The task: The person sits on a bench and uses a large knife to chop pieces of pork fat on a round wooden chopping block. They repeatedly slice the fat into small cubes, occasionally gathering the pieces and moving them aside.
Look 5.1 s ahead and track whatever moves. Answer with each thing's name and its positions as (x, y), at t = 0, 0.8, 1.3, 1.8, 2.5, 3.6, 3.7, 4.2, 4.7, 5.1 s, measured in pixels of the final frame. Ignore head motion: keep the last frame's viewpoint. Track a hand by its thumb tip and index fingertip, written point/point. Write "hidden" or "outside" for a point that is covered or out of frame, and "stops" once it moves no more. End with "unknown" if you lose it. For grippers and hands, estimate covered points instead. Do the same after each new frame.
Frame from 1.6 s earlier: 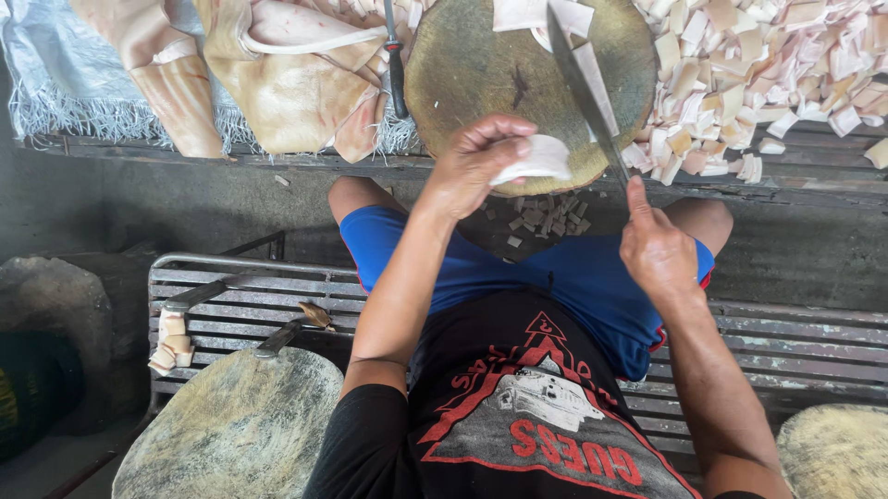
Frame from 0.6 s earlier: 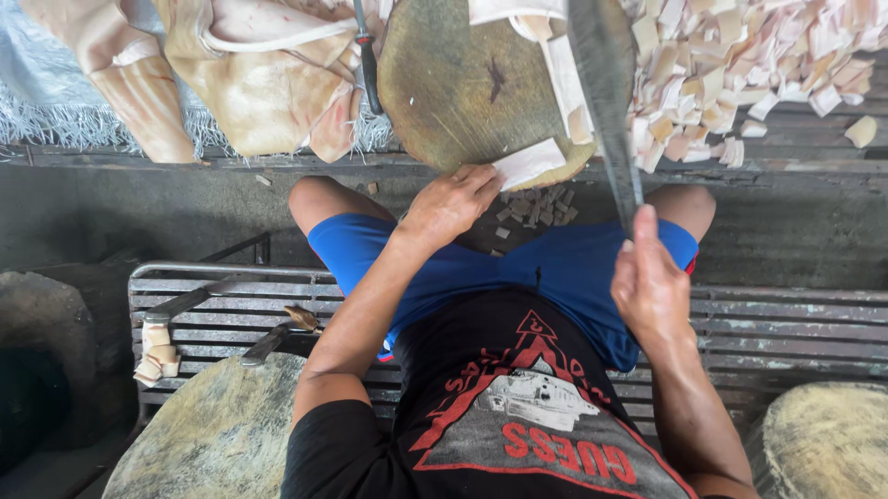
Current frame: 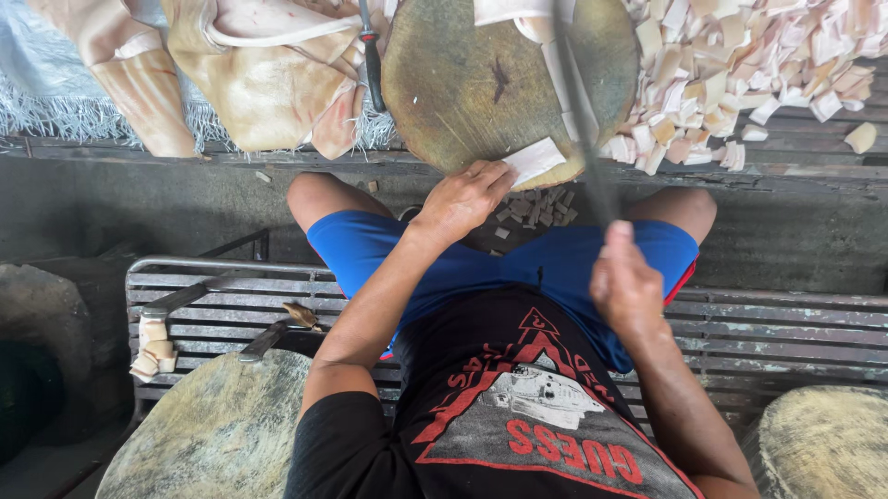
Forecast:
large machete knife: (579, 111) (569, 123) (665, 116) (608, 151) (618, 108) (620, 113) (545, 152) (531, 147) (547, 147) (568, 174)
white pork fat strip: (563, 83) (574, 95) (580, 101) (547, 64) (549, 148) (539, 140) (537, 142) (534, 140) hidden hidden
left hand: (495, 196)/(509, 173) (505, 191)/(509, 175) (529, 92)/(575, 67) (521, 74)/(517, 66) (517, 181)/(517, 139) (505, 174)/(503, 143) (505, 174)/(502, 143) (510, 171)/(505, 139) (462, 128)/(446, 88) (492, 51)/outside
right hand: (602, 256)/(616, 215) (593, 267)/(601, 224) (656, 247)/(683, 201) (635, 277)/(650, 237) (644, 234)/(662, 193) (617, 254)/(635, 216) (599, 262)/(604, 218) (592, 264)/(594, 219) (595, 263)/(600, 219) (614, 271)/(618, 231)

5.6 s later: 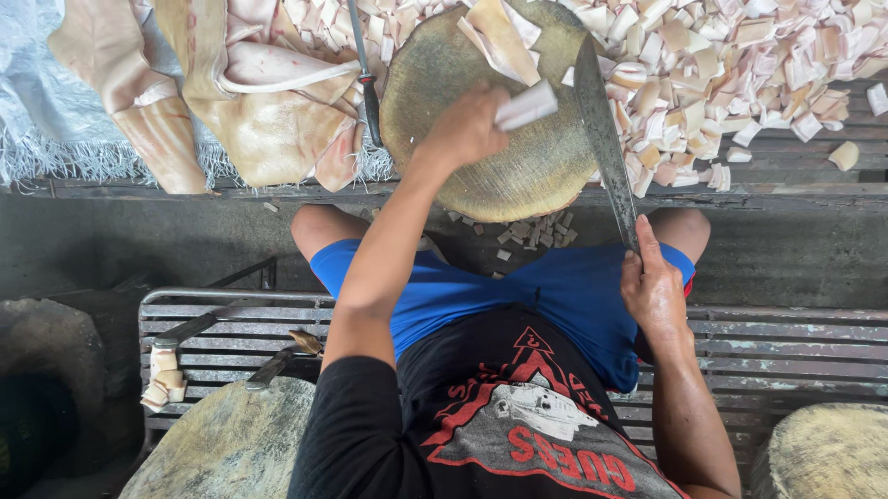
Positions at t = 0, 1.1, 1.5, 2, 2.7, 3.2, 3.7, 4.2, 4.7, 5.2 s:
large machete knife: (606, 146) (537, 169) (524, 169) (517, 176) (522, 177) (601, 119) (599, 118) (596, 116) (689, 142) (610, 139)
curved pork fat strip: (524, 107) (515, 184) (514, 179) (496, 189) hidden hidden hidden hidden hidden hidden
pale pork fat strip: (476, 35) (476, 35) (476, 35) (476, 35) (476, 35) (487, 51) (499, 99) (520, 91) (538, 168) (529, 178)
left hand: (505, 140)/(505, 110) (480, 224)/(479, 192) (485, 213)/(483, 189) (485, 210)/(482, 191) (424, 114)/(422, 79) (473, 68)/(480, 21) (484, 143)/(493, 129) (524, 130)/(508, 83) (517, 195)/(530, 157) (513, 207)/(516, 160)
right hand: (633, 255)/(645, 217) (597, 279)/(599, 237) (585, 279)/(583, 238) (582, 280)/(579, 239) (583, 290)/(584, 248) (632, 234)/(644, 193) (627, 230)/(639, 189) (625, 238)/(637, 196) (661, 266)/(694, 231) (628, 276)/(649, 241)

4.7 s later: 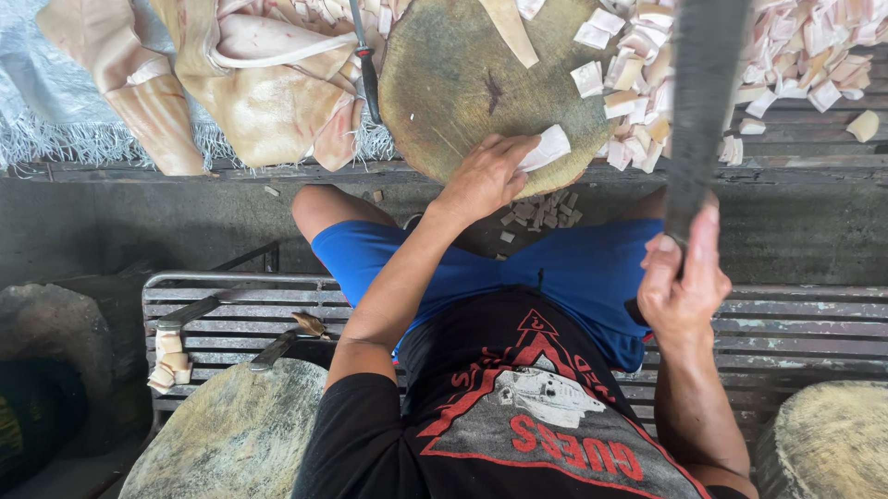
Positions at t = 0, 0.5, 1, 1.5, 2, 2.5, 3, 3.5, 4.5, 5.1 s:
large machete knife: (698, 118) (617, 117) (609, 116) (543, 124) (510, 162) (541, 187) (588, 116) (620, 112) (595, 120) (528, 143)
pale pork fat strip: (542, 148) (533, 158) (510, 165) (504, 167) (495, 174) hidden hidden hidden hidden hidden
tan pork skin strip: (509, 28) (509, 28) (509, 28) (509, 28) (509, 28) (509, 28) (522, 21) (536, 156) (500, 172) (488, 173)
left hand: (521, 177)/(534, 137) (517, 188)/(520, 140) (485, 198)/(488, 174) (486, 194)/(489, 175) (473, 178)/(473, 167) (443, 30)/outside (492, 62)/(492, 43) (518, 184)/(522, 160) (473, 197)/(490, 172) (475, 192)/(491, 171)
right hand: (667, 246)/(701, 208) (634, 257)/(656, 219) (616, 256)/(633, 219) (587, 262)/(590, 224) (578, 275)/(574, 234) (606, 276)/(603, 232) (633, 229)/(641, 185) (637, 241)/(660, 197) (609, 266)/(621, 224) (591, 262)/(595, 244)

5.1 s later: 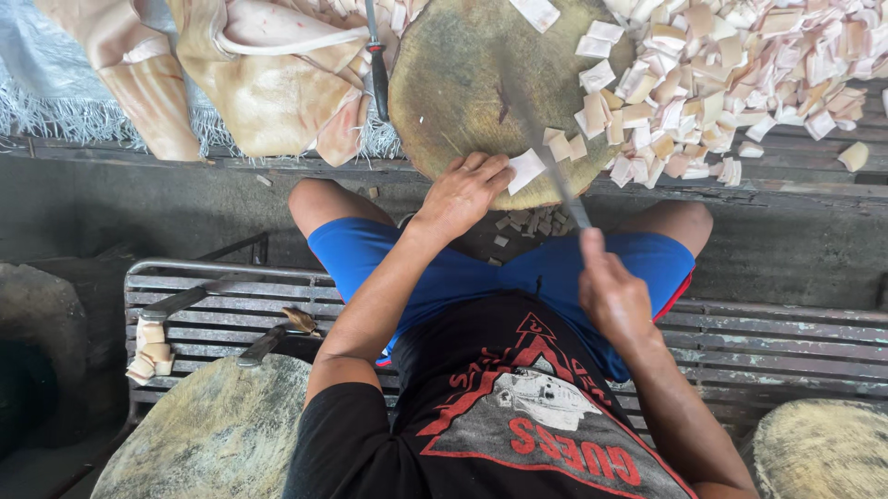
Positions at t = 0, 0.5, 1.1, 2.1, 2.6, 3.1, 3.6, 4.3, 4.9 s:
large machete knife: (545, 146) (520, 155) (598, 94) (707, 97) (641, 123) (756, 122) (677, 131) (585, 142) (579, 157)
pinkish pork fat strip: (536, 12) (536, 12) (536, 12) outside (592, 128) (598, 141) (584, 150) (557, 153) hidden
left hand: (491, 191)/(508, 171) (501, 195)/(508, 179) (529, 183)/(527, 171) (532, 24)/(543, 8) (550, 165)/(554, 119) (557, 166)/(565, 142) (535, 185)/(537, 147) (524, 181)/(523, 162) (522, 192)/(513, 175)
right hand: (600, 268)/(605, 251) (582, 277)/(583, 233) (645, 208)/(646, 171) (683, 201)/(709, 154) (646, 250)/(672, 206) (681, 255)/(695, 249) (643, 269)/(672, 230) (621, 268)/(633, 228) (620, 281)/(628, 238)

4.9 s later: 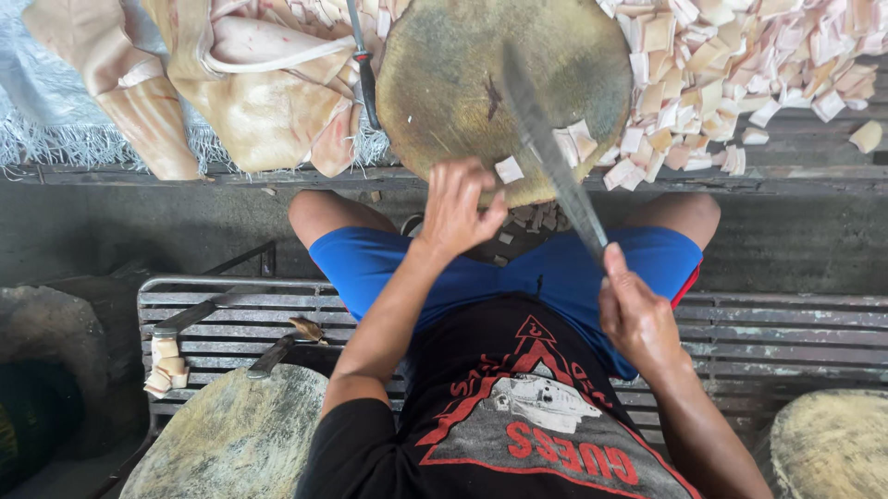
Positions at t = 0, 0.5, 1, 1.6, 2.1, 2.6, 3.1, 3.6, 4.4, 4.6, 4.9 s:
large machete knife: (555, 159) (660, 67) (392, 77) (204, 73) (166, 89) (160, 93) (278, 37) (553, 16) (737, 103) (666, 95) (574, 125)
long slab of pork skin: (128, 85) (128, 85) (128, 85) (71, 95) (85, 82) outside (38, 28) (309, 39) (606, 52) (621, 73) (602, 91)
left hand: (500, 198)/(490, 181) (521, 168)/(514, 152) (274, 108)/(249, 79) (153, 118)/(92, 105) (168, 121)/(109, 103) (50, 108)/(43, 102) outside unknown
right hand: (604, 281)/(608, 239) (658, 156)/(676, 113) (434, 151)/(431, 96) (255, 135)/(246, 90) (210, 136)/(206, 95) (207, 139)/(199, 98) (323, 111)/(313, 59) (547, 105)/(579, 30) (682, 207)/(724, 163) (648, 227)/(678, 186) (606, 242)/(614, 198)

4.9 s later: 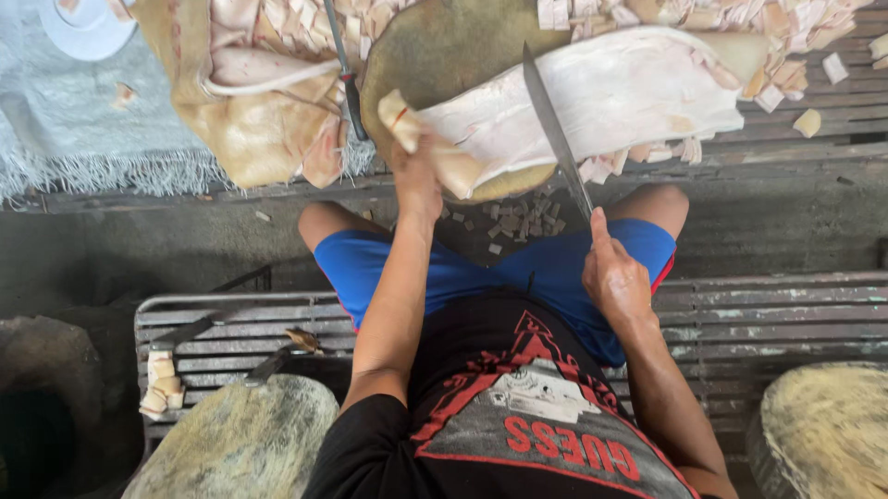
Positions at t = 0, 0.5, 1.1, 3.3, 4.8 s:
large machete knife: (558, 139) (768, 130) (578, 122) (348, 29) outside
long slab of pork skin: (583, 104) (576, 104) (570, 120) hidden (271, 47)
left hand: (436, 133)/(417, 122) (462, 159)/(405, 124) (446, 177)/(404, 139) unknown
right hand: (596, 253)/(601, 209) (670, 254)/(724, 228) (607, 239)/(628, 200) (369, 72)/(369, 12) (648, 63)/(712, 32)

